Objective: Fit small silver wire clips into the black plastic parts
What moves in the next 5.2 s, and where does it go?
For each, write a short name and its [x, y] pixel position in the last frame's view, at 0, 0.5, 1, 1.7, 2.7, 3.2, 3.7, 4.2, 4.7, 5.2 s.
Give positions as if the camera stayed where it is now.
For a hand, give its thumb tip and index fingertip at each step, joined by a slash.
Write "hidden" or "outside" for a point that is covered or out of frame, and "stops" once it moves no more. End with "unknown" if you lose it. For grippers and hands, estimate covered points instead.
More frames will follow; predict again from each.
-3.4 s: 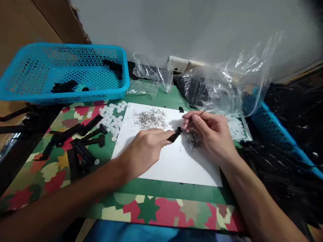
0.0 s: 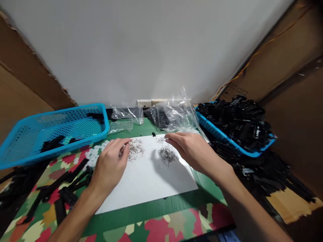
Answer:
black plastic part: [81, 178] [81, 178] [81, 178] hidden [143, 146] [142, 150] [155, 165] [147, 151] [147, 149] [152, 152]
thin metal pick tool: hidden hidden hidden hidden hidden hidden [171, 143] [165, 149] hidden hidden
left hand: [129, 146]/[133, 141] [80, 121]/[82, 122] [95, 121]/[97, 118] [81, 176]/[81, 175] [146, 148]/[146, 136] [139, 149]/[138, 149] [151, 170]/[155, 158] [147, 164]/[151, 148] [149, 159]/[149, 152] [149, 166]/[146, 152]
right hand: [169, 141]/[165, 142] [168, 146]/[163, 143] [168, 147]/[163, 145] [169, 145]/[167, 143] [161, 161]/[161, 163] [161, 162]/[161, 165] [160, 152]/[164, 155] [152, 158]/[156, 161] [160, 155]/[159, 155] [159, 160]/[155, 162]

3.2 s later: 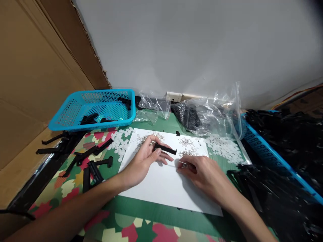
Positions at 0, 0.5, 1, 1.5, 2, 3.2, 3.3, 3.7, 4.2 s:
black plastic part: [165, 149] [176, 169] [170, 151] [171, 149] [176, 155] [169, 155] [170, 154] [183, 165] [176, 158]
thin metal pick tool: hidden [202, 152] [194, 157] hidden hidden [199, 167] [198, 168] [203, 157] [191, 149]
left hand: [163, 147]/[161, 146] [171, 174]/[178, 162] [167, 165]/[176, 149] [171, 162]/[173, 153] [169, 169]/[170, 154] [177, 170]/[162, 147] [177, 170]/[163, 148] [175, 171]/[182, 160] [171, 165]/[175, 157]
right hand: [182, 167]/[180, 170] [186, 158]/[189, 162] [176, 162]/[178, 166] [185, 161]/[184, 162] [184, 167]/[180, 168] [178, 166]/[176, 167] [180, 167]/[175, 165] [201, 155]/[188, 144] [190, 152]/[186, 154]

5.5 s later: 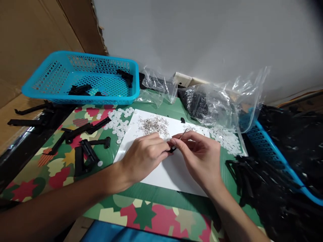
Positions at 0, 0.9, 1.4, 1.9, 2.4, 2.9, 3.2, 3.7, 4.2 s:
black plastic part: [172, 148] [178, 138] [155, 117] [160, 125] [170, 131] [170, 131] [171, 129] [173, 135] [168, 126]
thin metal pick tool: [183, 134] [225, 120] hidden hidden hidden hidden hidden hidden hidden
left hand: [168, 148]/[167, 154] [171, 142]/[171, 135] [154, 117]/[153, 117] [162, 128]/[169, 129] [171, 138]/[176, 140] [173, 138]/[174, 144] [173, 136]/[173, 143] [175, 140]/[175, 148] [171, 133]/[171, 139]
right hand: [173, 139]/[176, 144] [207, 124]/[203, 125] [171, 135]/[170, 137] [176, 133]/[176, 135] [179, 140]/[178, 138] [177, 140]/[178, 129] [176, 139]/[176, 139] [179, 138]/[178, 141] [183, 141]/[184, 144]

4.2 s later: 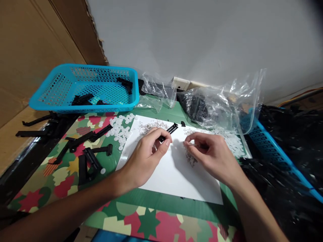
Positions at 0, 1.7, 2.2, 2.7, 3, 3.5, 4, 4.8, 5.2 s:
black plastic part: [169, 132] [163, 128] [162, 128] [162, 127] [172, 138] [171, 136] [173, 139] [173, 144] [175, 151]
left hand: [172, 139]/[172, 145] [166, 132]/[169, 137] [165, 132]/[170, 136] [165, 135]/[169, 136] [176, 147]/[177, 148] [175, 143]/[176, 148] [178, 142]/[176, 151] [177, 147]/[181, 147] [182, 159]/[177, 141]
right hand: [184, 145]/[185, 148] [172, 144]/[169, 147] [173, 146]/[168, 146] [176, 146]/[172, 149] [184, 145]/[182, 148] [181, 145]/[179, 145] [185, 148]/[180, 149] [191, 142]/[188, 143] [188, 143]/[185, 145]

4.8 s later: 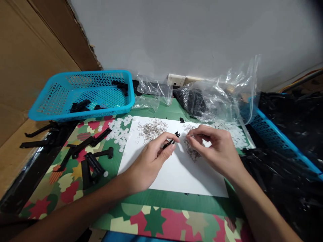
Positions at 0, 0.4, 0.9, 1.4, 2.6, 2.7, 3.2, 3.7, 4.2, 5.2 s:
black plastic part: [171, 141] [175, 148] [174, 148] [174, 148] [174, 149] [175, 149] [174, 149] [174, 149] [174, 148] [181, 145]
thin metal pick tool: hidden hidden hidden hidden hidden hidden [197, 130] [196, 131] [195, 131] [206, 140]
left hand: [175, 144]/[180, 144] [182, 156]/[177, 138] [183, 155]/[177, 140] [182, 156]/[178, 141] [182, 157]/[179, 144] [182, 156]/[179, 143] [179, 156]/[178, 142] [180, 158]/[176, 142] [177, 155]/[177, 142] [181, 148]/[175, 125]
right hand: [190, 137]/[187, 139] [187, 139]/[184, 141] [186, 141]/[181, 143] [185, 141]/[181, 143] [184, 142]/[182, 143] [188, 138]/[186, 140] [190, 129]/[187, 135] [189, 131]/[186, 137] [188, 133]/[185, 138] [206, 138]/[189, 140]

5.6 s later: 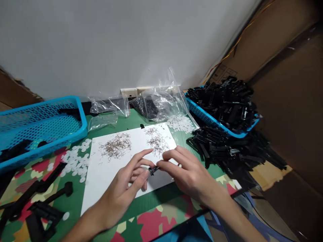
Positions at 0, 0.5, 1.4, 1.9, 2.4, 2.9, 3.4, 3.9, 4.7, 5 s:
black plastic part: [153, 169] [223, 153] hidden hidden hidden hidden hidden hidden hidden hidden
black plastic part: [59, 194] [59, 194] [59, 194] [57, 191] [15, 173] [99, 138] [126, 144] [134, 146] [132, 145] [132, 148]
left hand: [149, 167]/[151, 150] [141, 163]/[149, 162] [63, 185]/[59, 181] [68, 182]/[62, 181] [29, 165]/[21, 159] [100, 139]/[99, 134] [129, 150]/[127, 146] [134, 156]/[132, 149] [134, 159]/[130, 158] [134, 160]/[130, 161]
right hand: [170, 163]/[159, 165] [228, 160]/[222, 153] [164, 157]/[161, 160] [161, 156]/[160, 161] [153, 155]/[155, 156] [141, 151]/[143, 149] [146, 140]/[147, 139] [146, 144]/[147, 141] [138, 151]/[140, 152] [138, 152]/[136, 154]

